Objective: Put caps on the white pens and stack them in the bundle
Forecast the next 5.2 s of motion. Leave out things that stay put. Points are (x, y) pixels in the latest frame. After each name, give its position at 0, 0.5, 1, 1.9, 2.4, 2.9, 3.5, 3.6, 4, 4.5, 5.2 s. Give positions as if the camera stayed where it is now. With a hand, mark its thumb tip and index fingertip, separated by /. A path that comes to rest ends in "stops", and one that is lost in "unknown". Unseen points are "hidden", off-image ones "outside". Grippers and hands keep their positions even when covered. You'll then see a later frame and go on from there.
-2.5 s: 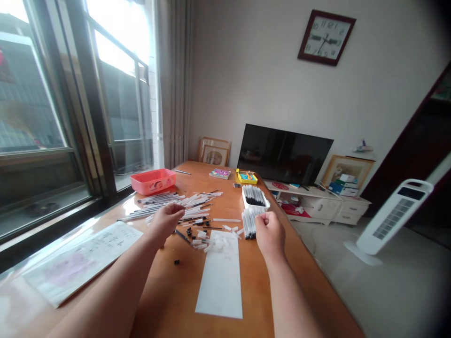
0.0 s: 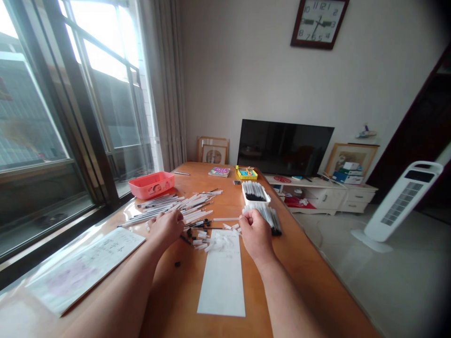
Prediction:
white translucent pen barrel: hidden (215, 226) (225, 219) (226, 218) (205, 236) (205, 236) (207, 232) (208, 228) (217, 221) (226, 215) (225, 215)
thin black ink refill: hidden hidden hidden (183, 215) (187, 203) (187, 205) (196, 206) (199, 206) hidden hidden hidden
left hand: (180, 221)/(182, 221) (209, 221)/(207, 226) (178, 222)/(180, 221) (187, 217)/(185, 216) (192, 207)/(189, 210) (192, 207)/(189, 212) (199, 212)/(197, 215) (200, 213)/(201, 214) (197, 211)/(198, 209) (197, 242)/(201, 241) (193, 236)/(196, 234)
right hand: (244, 217)/(243, 221) (225, 230)/(218, 224) (230, 225)/(225, 227) (231, 227)/(227, 229) (213, 247)/(210, 251) (211, 247)/(207, 250) (211, 241)/(209, 244) (212, 240)/(210, 243) (219, 232)/(216, 233) (229, 225)/(227, 227) (229, 226)/(226, 229)

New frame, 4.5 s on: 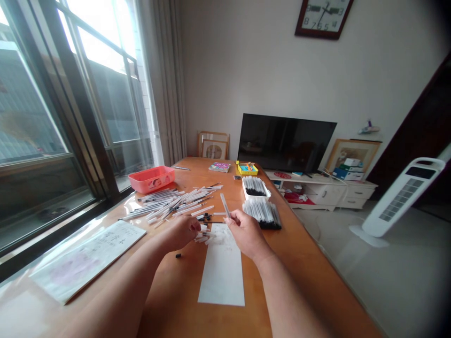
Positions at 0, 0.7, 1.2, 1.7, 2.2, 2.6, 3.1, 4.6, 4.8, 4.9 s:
left hand: (197, 235)/(201, 234) (194, 229)/(196, 227) (203, 233)/(210, 233) (198, 228)/(206, 230) (198, 231)/(203, 232) (211, 231)/(210, 229) (214, 227)/(213, 222) (194, 225)/(198, 222) (190, 223)/(194, 220) (186, 222)/(191, 220)
right hand: (229, 219)/(227, 221) (229, 219)/(226, 223) (229, 219)/(227, 222) (229, 219)/(227, 221) (230, 219)/(227, 221) (222, 224)/(220, 226) stops

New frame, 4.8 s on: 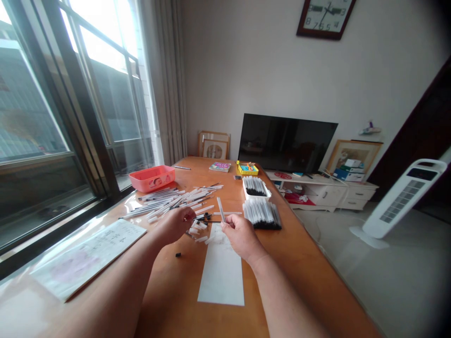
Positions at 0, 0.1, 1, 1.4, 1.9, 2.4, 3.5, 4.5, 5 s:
white translucent pen barrel: (222, 212) (222, 212) (221, 212) (219, 213) (208, 223) stops
left hand: (190, 222)/(195, 220) (186, 221)/(191, 219) (183, 227)/(190, 227) (185, 227)/(192, 227) (196, 208)/(195, 206) (197, 208)/(195, 206) (198, 210)/(197, 207) (195, 203)/(197, 207) (195, 203)/(196, 208)
right hand: (222, 224)/(222, 226) (223, 223)/(222, 226) (223, 224)/(221, 226) (221, 225)/(220, 227) (214, 232)/(207, 231) (214, 232)/(208, 231) (215, 227)/(212, 230) (214, 223)/(213, 233) (213, 222)/(212, 233)

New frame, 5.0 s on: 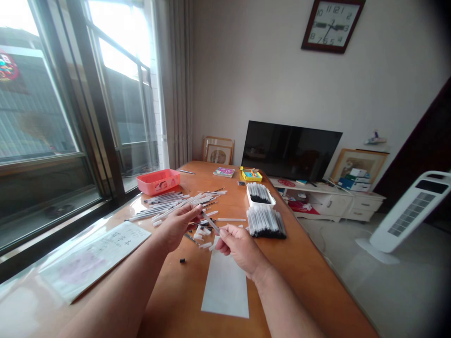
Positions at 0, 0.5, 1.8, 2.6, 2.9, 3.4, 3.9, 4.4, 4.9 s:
white translucent pen barrel: (216, 228) (217, 229) (224, 230) (235, 222) stops
small pen tip: (204, 213) (205, 216) (216, 204) hidden hidden hidden hidden hidden hidden
small translucent pen cap: hidden hidden hidden (210, 241) (214, 217) (212, 220) (217, 223) stops
left hand: (202, 208)/(202, 214) (205, 211)/(202, 217) (207, 213)/(210, 210) (208, 242)/(209, 244) (214, 225)/(216, 220) (213, 216)/(210, 220) (219, 222)/(219, 224) stops
right hand: (220, 228)/(218, 239) (217, 231)/(218, 235) (224, 226)/(219, 234) (232, 221)/(233, 224) (232, 219)/(234, 222) (233, 217)/(238, 218) stops

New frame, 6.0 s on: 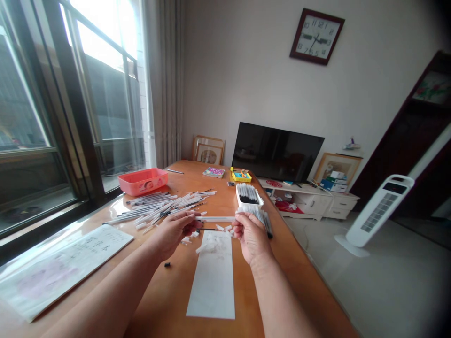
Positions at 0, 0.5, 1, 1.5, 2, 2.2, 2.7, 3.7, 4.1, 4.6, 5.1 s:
white translucent pen barrel: (221, 219) (262, 212) (259, 219) (259, 219) hidden hidden hidden hidden hidden hidden hidden
thin black ink refill: (209, 229) (209, 229) (209, 229) (209, 229) (209, 229) (209, 229) (209, 229) (209, 229) (215, 226) (230, 215) (242, 209)
left hand: (197, 214)/(200, 215) (196, 213)/(196, 212) (198, 213)/(198, 214) (196, 212)/(196, 214) (183, 216)/(182, 214) (173, 220)/(177, 218) (176, 228)/(177, 229) (184, 220)/(184, 223) (200, 219)/(199, 222) (184, 221)/(181, 221) unknown
right hand: (237, 214)/(239, 218) (269, 214)/(272, 215) (264, 220)/(265, 222) (268, 217)/(267, 220) (249, 213)/(249, 221) (242, 214)/(244, 224) (240, 215)/(242, 225) (229, 221)/(226, 221) (220, 230)/(214, 228) (233, 222)/(227, 219) (240, 216)/(237, 212)

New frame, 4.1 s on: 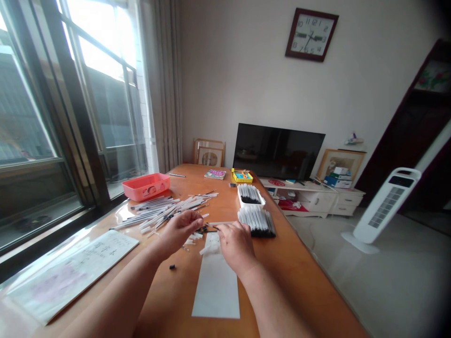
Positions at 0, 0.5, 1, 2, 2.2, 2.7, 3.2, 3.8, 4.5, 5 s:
thin black ink refill: (217, 228) (231, 216) (243, 209) (236, 221) (236, 219) (235, 216) (227, 222) (224, 224) hidden hidden
white translucent pen barrel: hidden hidden hidden (179, 233) (196, 244) (204, 251) (204, 251) (203, 251) (206, 236) (210, 229)
left hand: (202, 221)/(201, 225) (187, 224)/(184, 225) unknown
right hand: (222, 231)/(216, 230) (235, 223)/(229, 221) (242, 217)/(238, 213) (235, 215)/(233, 218) (239, 210)/(235, 211) (240, 209)/(234, 207) (233, 213)/(226, 213) (231, 214)/(224, 213) (210, 229)/(210, 230) (211, 235)/(208, 238)

